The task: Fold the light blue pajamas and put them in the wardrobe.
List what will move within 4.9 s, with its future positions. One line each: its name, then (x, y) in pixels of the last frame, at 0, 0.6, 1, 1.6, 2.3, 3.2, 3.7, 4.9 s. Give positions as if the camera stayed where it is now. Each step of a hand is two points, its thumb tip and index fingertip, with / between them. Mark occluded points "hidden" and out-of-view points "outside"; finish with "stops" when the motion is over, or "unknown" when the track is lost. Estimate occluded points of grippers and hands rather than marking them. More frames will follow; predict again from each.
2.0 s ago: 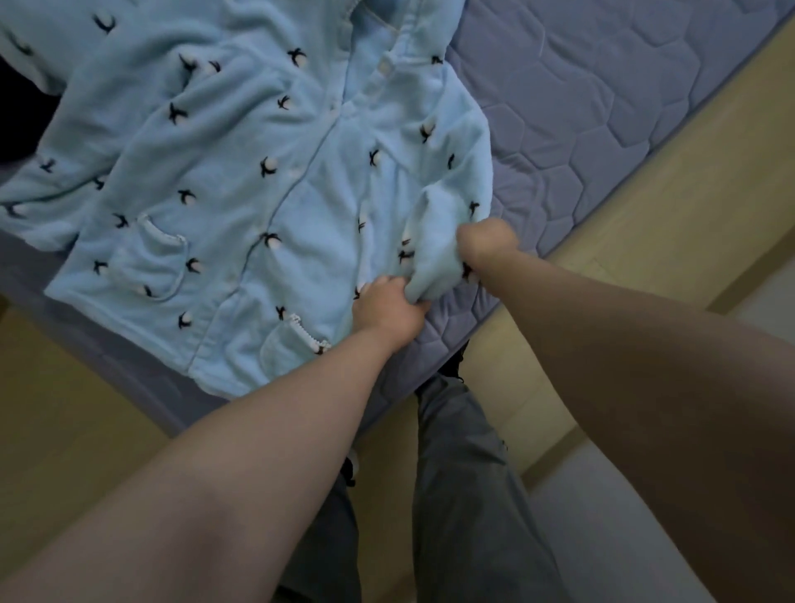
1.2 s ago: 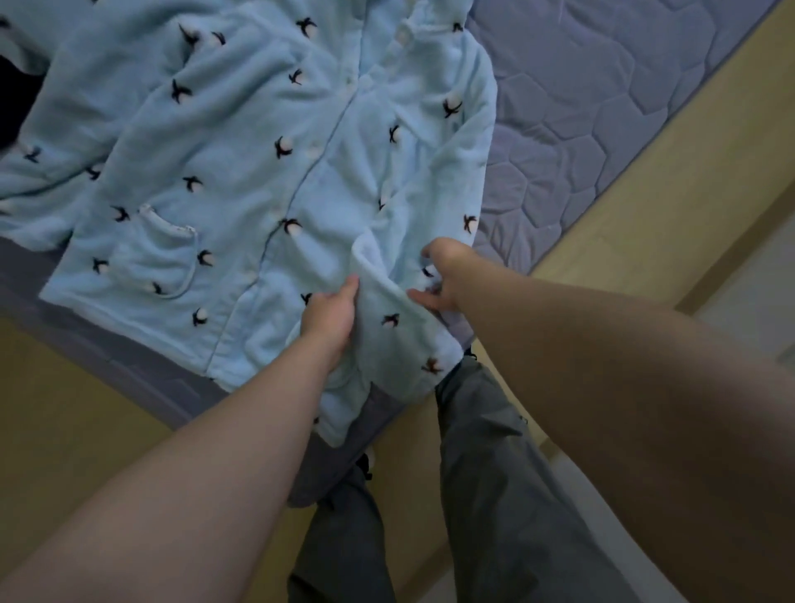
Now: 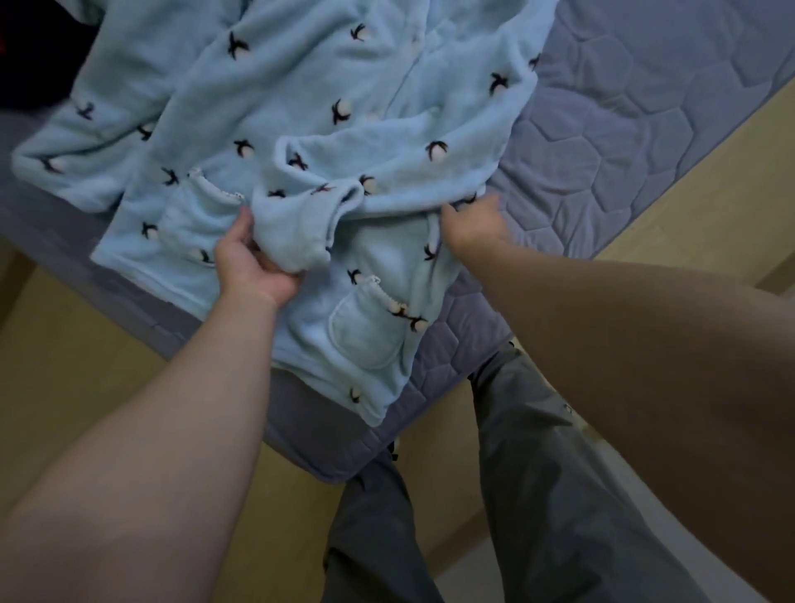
light blue pajama top: (320, 155) (336, 138) (340, 131) (355, 148) (345, 157) (309, 164) (299, 149) (364, 186)
left hand: (262, 212)/(287, 209) (449, 242)/(443, 256) (476, 178)/(463, 199) (535, 225)/(526, 253) (382, 297)/(383, 305) (134, 264)/(138, 271) (76, 160)/(80, 155) (266, 62)/(283, 72)
right hand: (449, 202)/(471, 199) (517, 81)/(510, 21) (531, 80)/(520, 59) (569, 99)/(591, 95) (421, 219)/(419, 212) (240, 255)/(247, 245) (165, 179)/(184, 189) (379, 39)/(434, 75)

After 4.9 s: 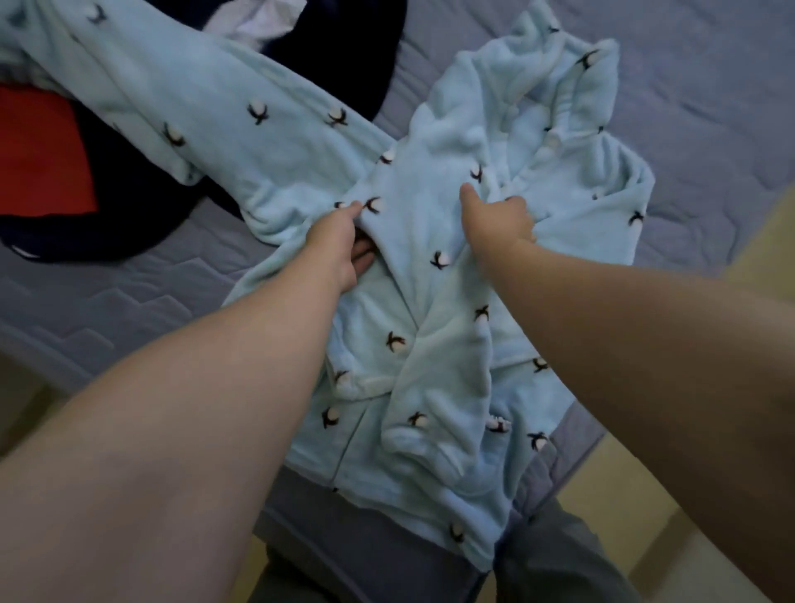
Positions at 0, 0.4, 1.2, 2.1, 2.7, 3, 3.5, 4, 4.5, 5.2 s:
light blue pajama top: (453, 305) (447, 289) (432, 255) (428, 262) (431, 273) (430, 276) (430, 279) (461, 275) (454, 262) (429, 314)
left hand: (364, 207)/(373, 212) (366, 199)/(380, 209) (325, 149)/(326, 169) (411, 287)/(404, 321) (440, 333)/(420, 334) (435, 344)/(418, 344) (459, 387)/(436, 393) (463, 137)/(442, 128) (438, 66)/(429, 46) (370, 159)/(352, 168)
right hand: (468, 183)/(507, 204) (444, 115)/(460, 140) (415, 69)/(419, 51) (483, 246)/(481, 258) (494, 319)/(493, 327) (516, 314)/(522, 334) (500, 354)/(510, 360) (604, 199)/(615, 185) (601, 154)/(614, 147) (482, 306)/(508, 303)

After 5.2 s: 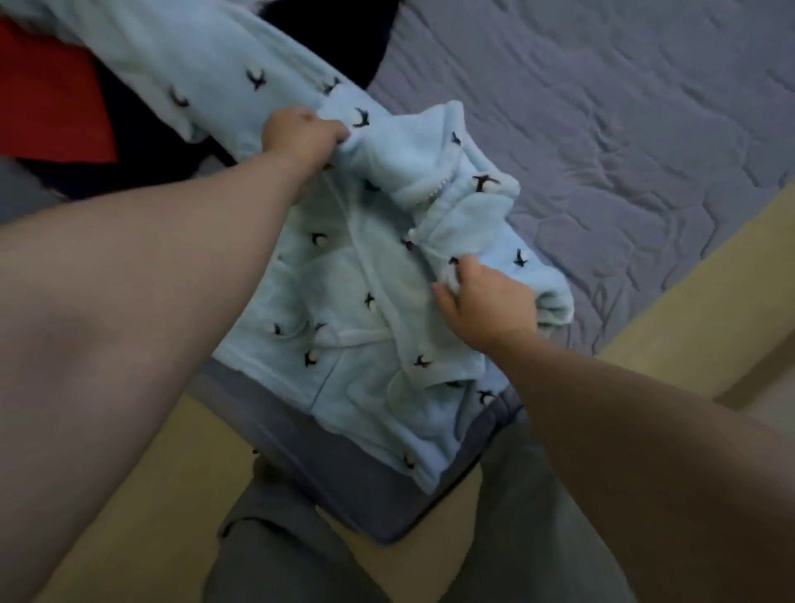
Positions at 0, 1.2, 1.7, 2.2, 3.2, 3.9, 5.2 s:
light blue pajama top: (391, 280) (354, 315) (381, 308) (396, 296) (358, 337) (360, 332) (336, 306)
left hand: (349, 132)/(332, 140) (296, 366)/(279, 357) (333, 218)/(348, 172) (351, 242)/(349, 232) (234, 349)/(247, 322) (272, 283)/(259, 269) (184, 281)/(206, 259)
right hand: (438, 277)/(464, 276) (368, 371)/(372, 348) (442, 294)/(473, 252) (487, 298)/(500, 274) (456, 423)/(449, 383) (481, 330)/(506, 326) (502, 336)/(498, 317)

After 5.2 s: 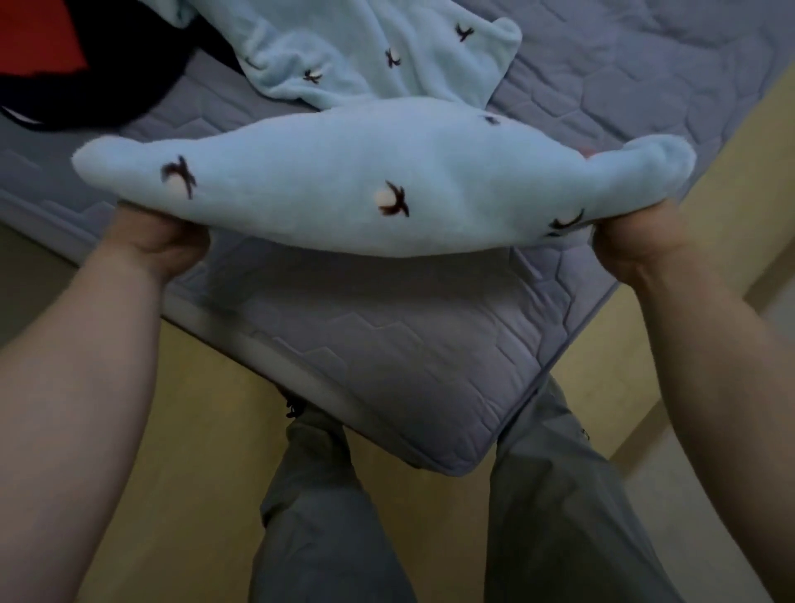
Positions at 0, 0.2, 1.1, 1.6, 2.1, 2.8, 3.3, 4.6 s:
light blue pajama top: (385, 180) (366, 227) (381, 285) (372, 280) (264, 277) (236, 274) (236, 277) outside
left hand: (200, 174)/(219, 155) (213, 240)/(226, 225) (421, 289)/(405, 238) (372, 245)/(351, 208) (267, 300)/(279, 283) (213, 306)/(192, 284) (192, 239)/(204, 253) outside
right hand: (585, 178)/(574, 163) (516, 263)/(533, 213) (511, 263)/(516, 278) (436, 252)/(430, 252) (201, 265)/(217, 284) (228, 235)/(254, 193) (218, 244)/(245, 203) outside

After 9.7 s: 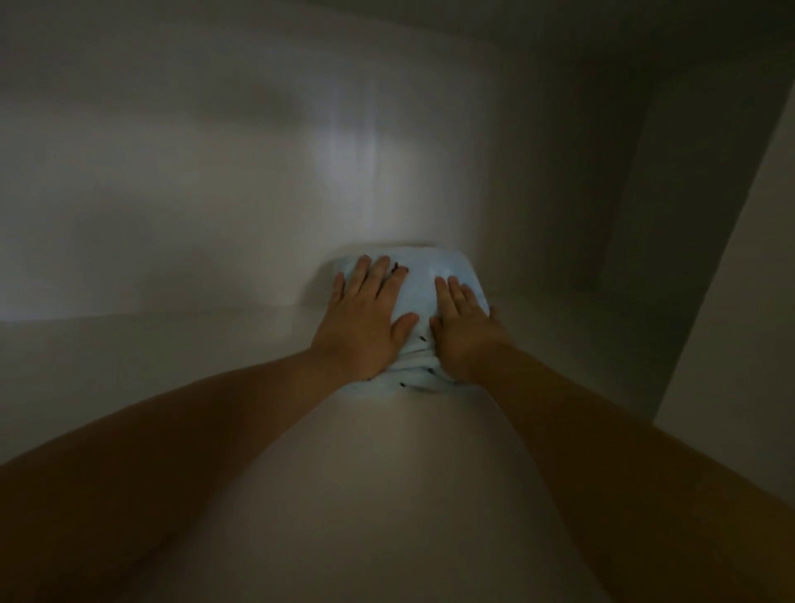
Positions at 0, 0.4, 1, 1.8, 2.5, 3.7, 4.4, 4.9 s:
light blue pajama top: (412, 317) (401, 304) (405, 307) (442, 325) hidden hidden hidden hidden
left hand: (412, 310)/(398, 266) (401, 298)/(393, 259) (402, 258)/(395, 232) (462, 375)/(444, 351) unknown
right hand: (434, 314)/(442, 277) (426, 300)/(432, 270) (435, 287)/(441, 244) (537, 360)/(528, 387) unknown

